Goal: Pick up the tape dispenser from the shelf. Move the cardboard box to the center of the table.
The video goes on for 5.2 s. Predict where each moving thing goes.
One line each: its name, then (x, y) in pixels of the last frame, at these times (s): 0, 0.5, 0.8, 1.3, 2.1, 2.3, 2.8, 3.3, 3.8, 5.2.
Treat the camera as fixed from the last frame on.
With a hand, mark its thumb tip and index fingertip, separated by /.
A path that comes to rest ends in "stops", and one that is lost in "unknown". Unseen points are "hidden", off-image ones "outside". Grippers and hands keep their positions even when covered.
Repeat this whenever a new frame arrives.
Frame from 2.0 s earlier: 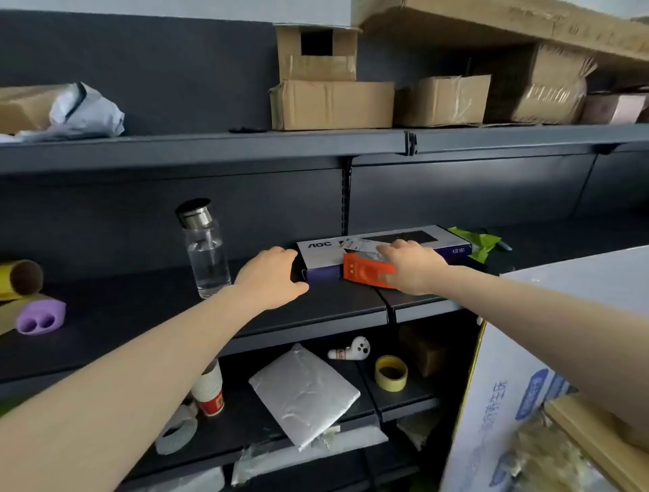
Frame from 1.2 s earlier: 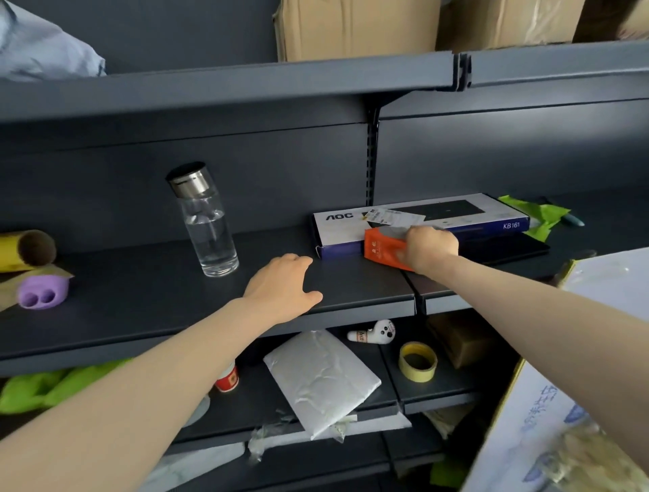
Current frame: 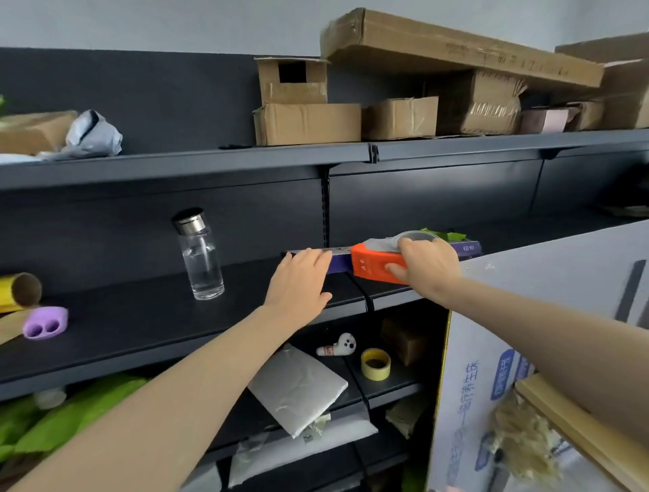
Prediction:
orange tape dispenser: (385, 260) (375, 255) (393, 254) (424, 261) outside outside hidden hidden hidden hidden
white and blue keyboard box: (380, 255) (391, 247) (359, 243) (356, 252) (397, 269) stops
left hand: (330, 289)/(327, 249) (315, 261)/(316, 255) (300, 256)/(302, 253) (328, 268)/(331, 253) (417, 388)/(425, 348) (520, 441)/(527, 394) outside unknown
right hand: (383, 258)/(399, 247) (373, 254)/(383, 240) (394, 257)/(405, 247) (425, 266)/(436, 254) outside outside unknown

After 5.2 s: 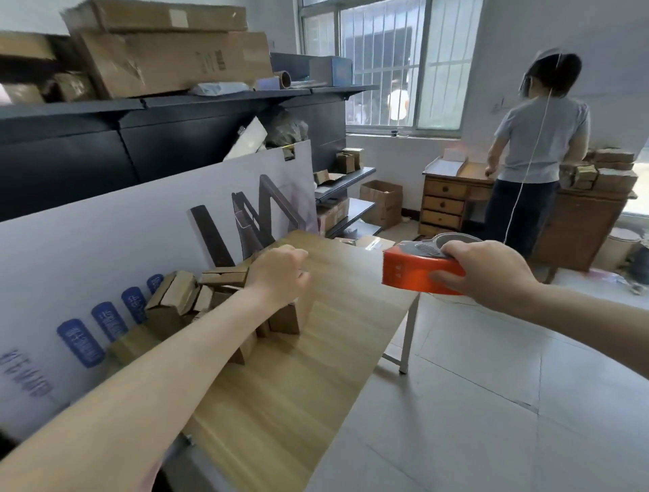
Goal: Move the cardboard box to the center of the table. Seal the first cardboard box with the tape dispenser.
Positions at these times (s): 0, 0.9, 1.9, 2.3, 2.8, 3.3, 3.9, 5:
orange tape dispenser: (426, 268) (405, 209) (356, 204) (324, 213) (307, 222) (322, 233) (334, 226) (337, 207)
small closed cardboard box: (291, 309) (291, 309) (291, 309) (291, 309) (293, 297) (290, 304) (338, 274) (342, 265)
left hand: (306, 266)/(306, 248) (327, 220)/(323, 207) (314, 223)/(302, 218) (291, 243)/(279, 238) (287, 269)/(276, 267) (296, 277)/(282, 279) (332, 252)/(324, 254) (316, 207)/(320, 206)
right hand: (427, 267)/(439, 254) (407, 210)/(413, 205) (358, 202)/(360, 200) (326, 210)/(327, 206) (310, 221)/(315, 217) (327, 233)/(331, 230) (338, 224)/(340, 224) (339, 206)/(344, 205)

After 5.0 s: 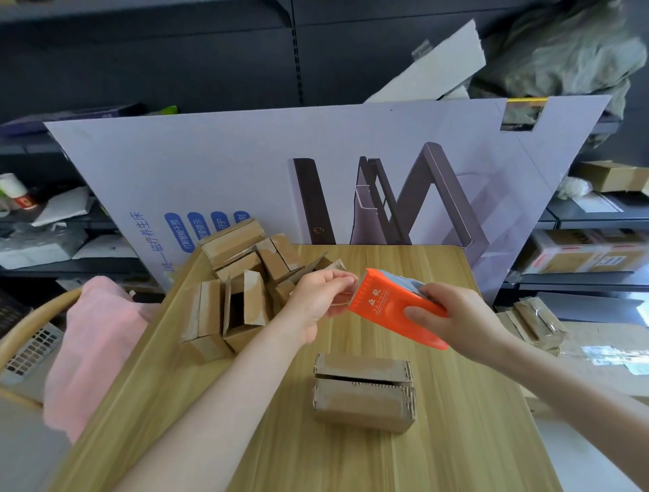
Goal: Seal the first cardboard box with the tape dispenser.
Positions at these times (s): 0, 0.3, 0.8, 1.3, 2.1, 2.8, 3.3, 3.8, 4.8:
orange tape dispenser: (400, 307) (400, 305) (383, 306) (427, 353) (425, 376) (416, 373) (417, 374) (421, 380) (450, 391)
left hand: (352, 278)/(358, 281) (362, 276)/(358, 279) (326, 292)/(342, 282) (264, 321)/(271, 314) (296, 364)/(294, 365) (310, 382)/(315, 382) (327, 369)/(323, 373) (376, 362)/(373, 352) (374, 362)/(368, 362)
right hand: (407, 309)/(423, 316) (407, 302)/(429, 315) (384, 297)/(403, 315) (424, 338)/(443, 357) (410, 360)/(436, 362) (406, 357)/(425, 359) (406, 358)/(426, 359) (415, 364)/(439, 370) (441, 378)/(464, 384)

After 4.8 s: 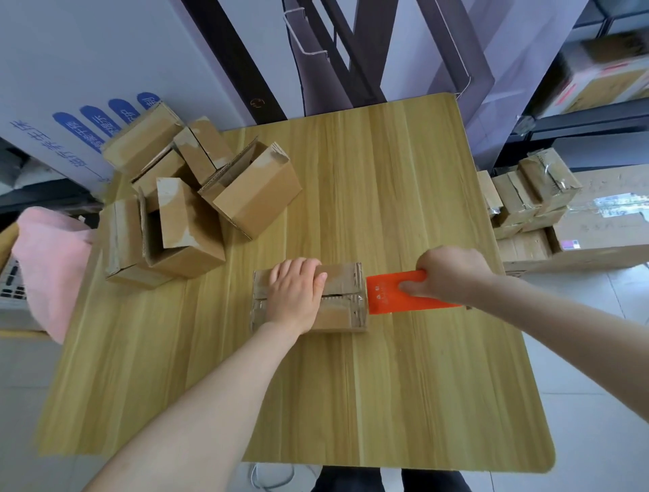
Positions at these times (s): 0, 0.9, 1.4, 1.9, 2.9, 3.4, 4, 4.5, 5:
orange tape dispenser: (411, 292) (394, 273) (352, 276) (327, 281) (398, 323) (398, 325) (380, 307) (363, 300) (359, 293)
small closed cardboard box: (309, 298) (290, 317) (290, 352) (290, 352) (290, 352) (290, 352) (302, 346) (311, 345) (330, 334)
left hand: (319, 271)/(317, 269) (287, 289)/(283, 282) (251, 228)/(280, 234) (257, 242)/(267, 250) (259, 263)/(256, 270) (281, 276)/(282, 287) (269, 284)/(264, 274) (289, 292)/(280, 287) (291, 291)/(291, 293)
right hand: (400, 280)/(429, 282) (396, 257)/(418, 279) (370, 272)/(373, 280) (338, 281)/(350, 287) (396, 308)/(420, 329) (396, 308)/(421, 325) (381, 292)/(406, 310) (363, 288)/(367, 303) (365, 267)/(383, 306)

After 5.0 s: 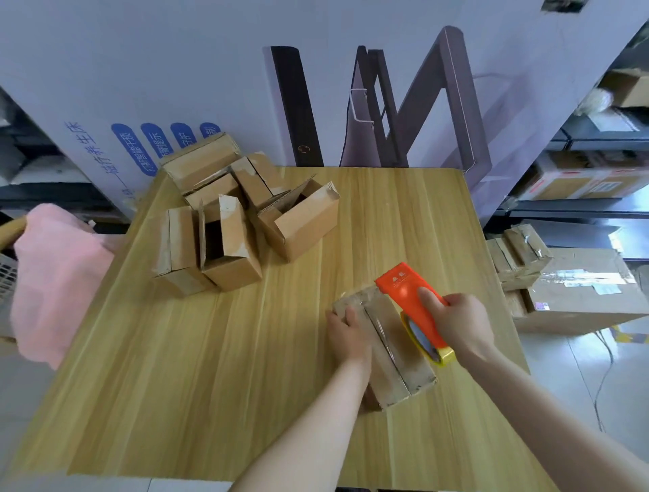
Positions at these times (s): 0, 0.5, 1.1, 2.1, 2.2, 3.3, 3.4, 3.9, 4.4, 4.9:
orange tape dispenser: (418, 309) (424, 312) (419, 311) (420, 312) (417, 311) (440, 317) (435, 312) (434, 283) (421, 280) (413, 277)
small closed cardboard box: (383, 347) (391, 348) (390, 347) (383, 348) (382, 347) (345, 362) (347, 364) (338, 365) stops
left hand: (344, 307)/(337, 310) (370, 306)/(370, 283) (367, 306)/(354, 266) (335, 310)/(341, 305) (334, 311)/(340, 306) (323, 340)/(310, 330) (330, 329)/(318, 306) (376, 235)/(391, 244) (373, 234)/(371, 245) (352, 217)/(363, 240)
right hand: (425, 288)/(439, 322) (433, 289)/(440, 323) (430, 288)/(435, 321) (431, 289)/(434, 321) (429, 288)/(432, 320) (450, 303)/(448, 331) (443, 300)/(443, 325) (445, 277)/(446, 294) (433, 273)/(433, 289) (425, 269)/(425, 283)

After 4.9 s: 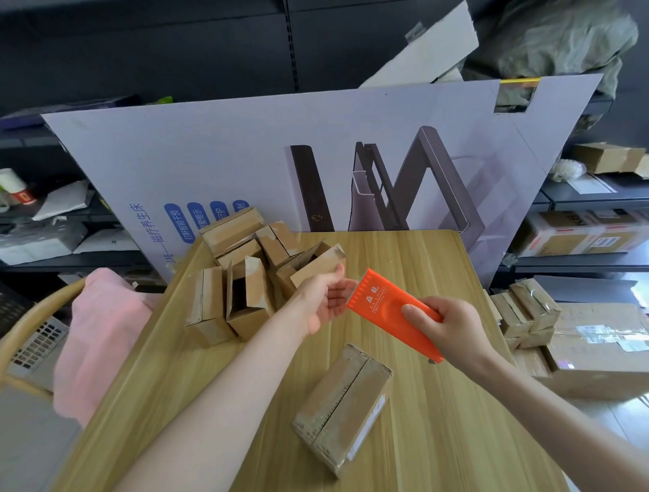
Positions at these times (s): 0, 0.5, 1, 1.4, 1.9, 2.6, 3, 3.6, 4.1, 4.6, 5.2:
orange tape dispenser: (396, 314) (388, 309) (448, 368) (450, 399) (431, 397) (418, 362) (412, 360) (404, 357) (403, 357) (413, 357) (412, 358)
small closed cardboard box: (343, 409) (343, 409) (343, 409) (343, 409) (343, 409) (365, 407) (368, 404) (383, 395) (389, 400) (386, 401) (383, 403)
left hand: (347, 269)/(356, 287) (342, 289)/(346, 279) (324, 305)/(321, 303) (340, 337)/(338, 337) (345, 346)/(346, 346) (349, 356)/(334, 349) (347, 356)/(333, 350) (349, 352)/(339, 349) (352, 362)/(355, 344) (354, 361)/(366, 339) (357, 363)/(374, 346)
right hand: (404, 308)/(406, 320) (394, 303)/(401, 317) (453, 359)/(463, 377) (451, 384)/(470, 407) (430, 382)/(454, 402) (415, 352)/(433, 361) (407, 352)/(411, 363) (411, 340)/(419, 372) (412, 338)/(419, 370) (427, 337)/(430, 367) (427, 336)/(426, 365)

